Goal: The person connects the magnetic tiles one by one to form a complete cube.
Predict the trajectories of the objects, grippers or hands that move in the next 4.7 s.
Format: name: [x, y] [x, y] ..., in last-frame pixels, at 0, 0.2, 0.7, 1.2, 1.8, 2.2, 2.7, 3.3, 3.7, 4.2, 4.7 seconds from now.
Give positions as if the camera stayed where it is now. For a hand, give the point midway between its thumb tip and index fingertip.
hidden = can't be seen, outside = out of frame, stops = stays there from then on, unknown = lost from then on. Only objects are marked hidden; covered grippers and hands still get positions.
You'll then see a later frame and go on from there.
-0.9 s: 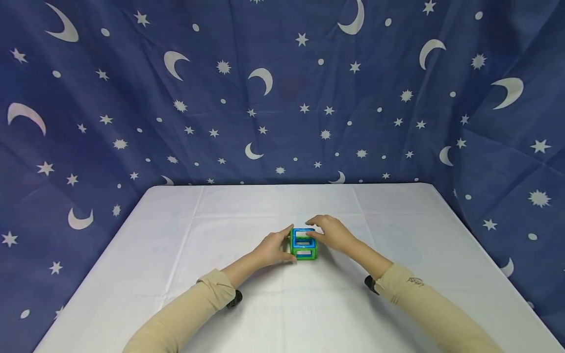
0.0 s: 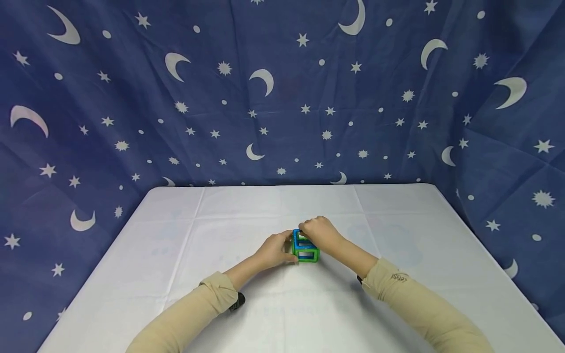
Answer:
left hand: [297, 245] [297, 247] [294, 248] [287, 239] [288, 241] [292, 239] [296, 239] [293, 239] stops
right hand: [301, 233] [303, 234] [312, 229] [314, 242] [310, 240] [311, 238] [310, 237] [311, 234] [304, 234] stops

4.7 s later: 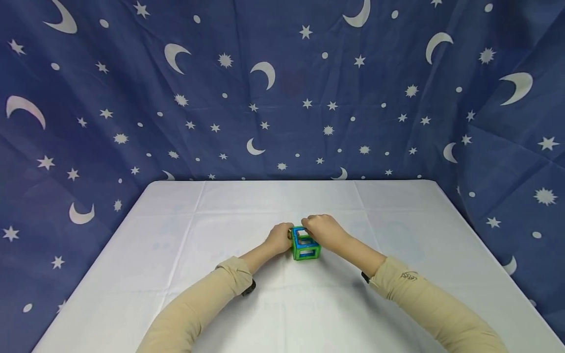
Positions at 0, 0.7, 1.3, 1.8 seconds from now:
right hand: [306, 230] [316, 235] stops

